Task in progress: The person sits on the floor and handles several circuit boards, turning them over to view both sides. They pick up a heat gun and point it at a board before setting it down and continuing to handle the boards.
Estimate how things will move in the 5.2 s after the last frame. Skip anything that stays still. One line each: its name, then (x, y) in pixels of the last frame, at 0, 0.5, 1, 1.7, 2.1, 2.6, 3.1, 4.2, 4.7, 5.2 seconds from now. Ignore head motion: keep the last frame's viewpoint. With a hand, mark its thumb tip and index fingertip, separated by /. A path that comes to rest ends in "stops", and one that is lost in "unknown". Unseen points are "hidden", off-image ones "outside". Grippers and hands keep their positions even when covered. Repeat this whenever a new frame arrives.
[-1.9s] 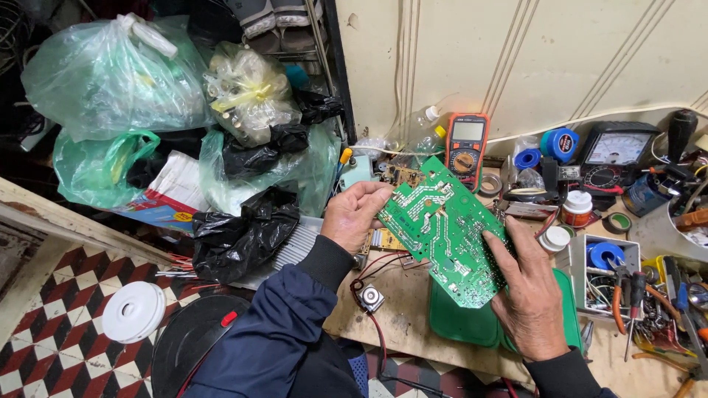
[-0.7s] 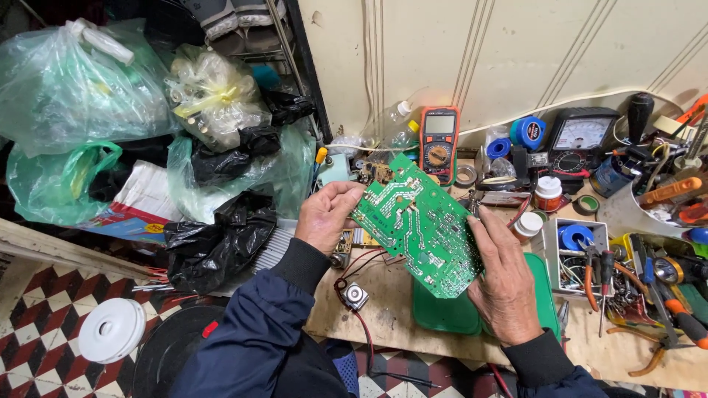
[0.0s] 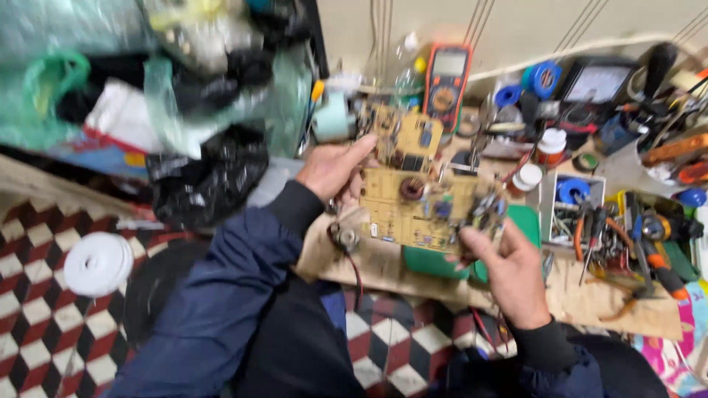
green and tan circuit board with copper coil: (429, 212) (429, 255) (418, 252) (424, 272) (420, 266) (419, 270) (417, 274) (400, 264) (407, 260) (409, 263)
left hand: (368, 141)/(367, 165) (367, 216)/(354, 212) (379, 255)/(375, 245) (402, 265)/(397, 254) (400, 269)/(391, 257) (395, 255)/(393, 253) (391, 258)/(389, 259) (374, 256)/(369, 254) (378, 266)/(372, 259) (380, 275)/(374, 274)
right hand: (464, 232)/(466, 227) (483, 253)/(477, 249) (455, 269)/(454, 252) (446, 280)/(451, 251) (448, 279)/(453, 256) (446, 284)/(449, 262) (445, 283)/(449, 264) (446, 280)/(442, 264) (436, 285)/(437, 272) (447, 278)/(445, 285)

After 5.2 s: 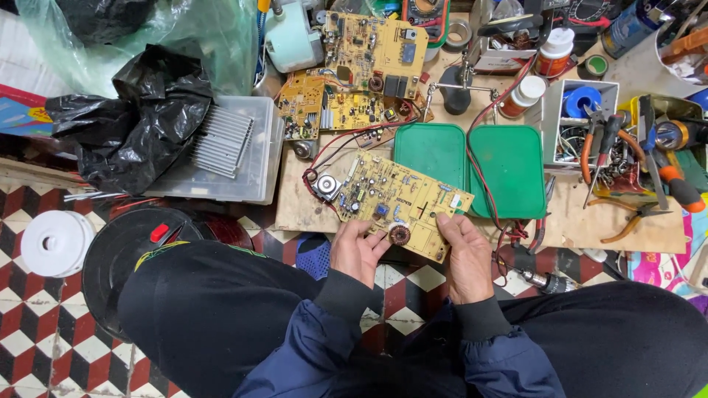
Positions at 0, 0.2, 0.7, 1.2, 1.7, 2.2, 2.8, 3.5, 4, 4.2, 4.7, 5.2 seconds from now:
left hand: (369, 222)/(363, 220) (368, 222)/(363, 220) (369, 219)/(363, 219) (369, 222)/(365, 218) (371, 223)/(367, 218) (373, 227)/(370, 220) (377, 227)/(377, 219) stops
right hand: (446, 217)/(443, 224) (450, 216)/(443, 219) (439, 219)/(438, 212) (438, 223)/(439, 210) (433, 223)/(440, 213) (435, 219)/(442, 214) (440, 217)/(445, 217) (449, 216)/(445, 217) (449, 216)/(444, 212) stops

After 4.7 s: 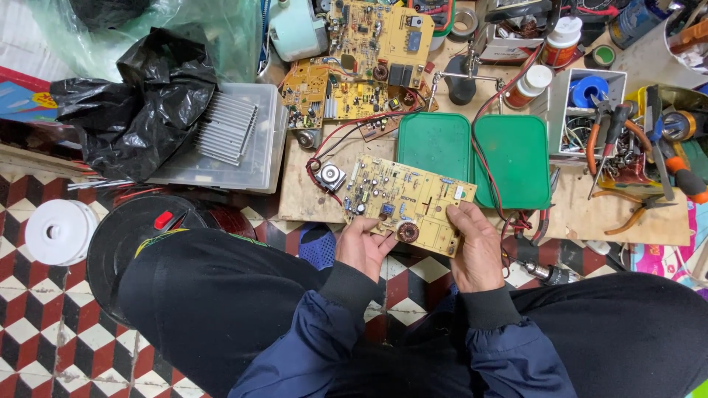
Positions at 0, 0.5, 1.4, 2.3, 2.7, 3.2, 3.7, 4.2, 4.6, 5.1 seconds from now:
green and tan circuit board with copper coil: (408, 203) (408, 203) (419, 193) (401, 183) (400, 183) (404, 175) (405, 176) (399, 180) stops
left hand: (377, 217)/(378, 213) (376, 218)/(378, 212) (369, 208)/(368, 203) (394, 216)/(396, 196) (393, 215)/(391, 193) (389, 220)/(387, 193) (394, 219)/(392, 196) (396, 215)/(389, 198) stops

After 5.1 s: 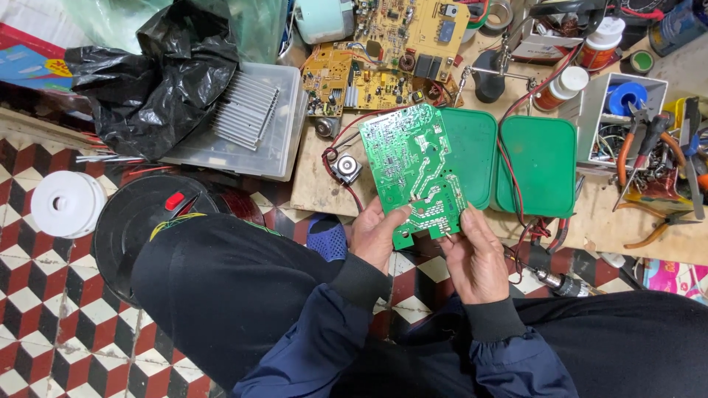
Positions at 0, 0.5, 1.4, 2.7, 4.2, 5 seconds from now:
green and tan circuit board with copper coil: (414, 175) (410, 175) (408, 174) (412, 170) (409, 169) (458, 175)
left hand: (408, 209)/(401, 192) (402, 206)/(398, 193) (406, 202)/(398, 192) (399, 198)/(403, 184) (395, 197)/(397, 180) (370, 184)/(366, 171)

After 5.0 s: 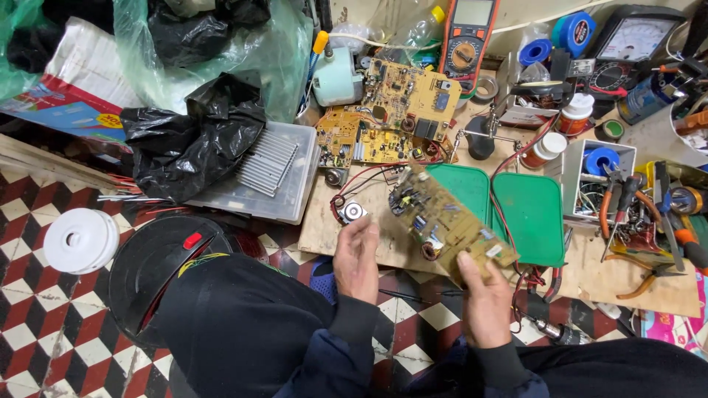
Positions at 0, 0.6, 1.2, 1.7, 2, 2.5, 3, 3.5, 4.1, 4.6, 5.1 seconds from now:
green and tan circuit board with copper coil: (451, 227) (436, 227) (435, 229) (432, 228) (431, 228) (436, 232) (438, 232) (438, 234) stops
left hand: (374, 231)/(369, 220) (373, 228)/(376, 218) (376, 230)/(380, 221) (374, 230)/(382, 223) (374, 229)/(385, 223) (386, 223)/(380, 229) (388, 227)/(380, 233) (384, 228)/(379, 232) (374, 230)/(380, 230) (381, 233)/(384, 230) (378, 234)/(386, 231)
right hand: (465, 262)/(459, 251) (456, 262)/(450, 242) (456, 260)/(448, 241) (455, 259)/(444, 243) (455, 260)/(444, 244) (459, 257)/(458, 241) (463, 253)/(466, 233) (463, 253)/(466, 236) (465, 255)/(468, 238) stops

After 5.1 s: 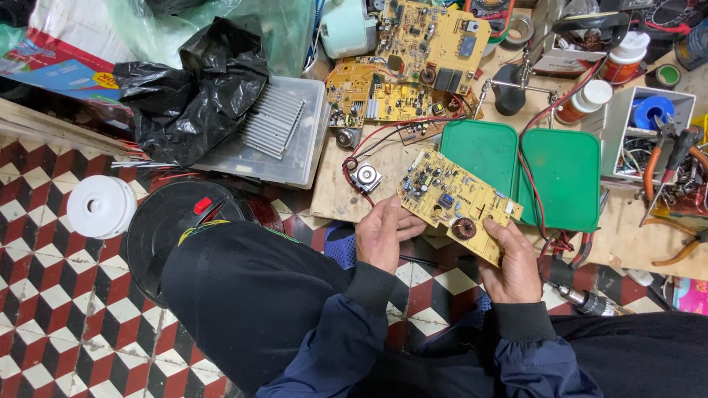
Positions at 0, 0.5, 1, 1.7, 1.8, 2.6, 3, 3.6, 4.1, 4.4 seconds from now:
right hand: (490, 224)/(493, 209) (494, 224)/(499, 205) (494, 225)/(500, 205) (493, 219)/(495, 207) (493, 220)/(495, 208) (514, 213)/(501, 203) (545, 215)/(517, 198) stops

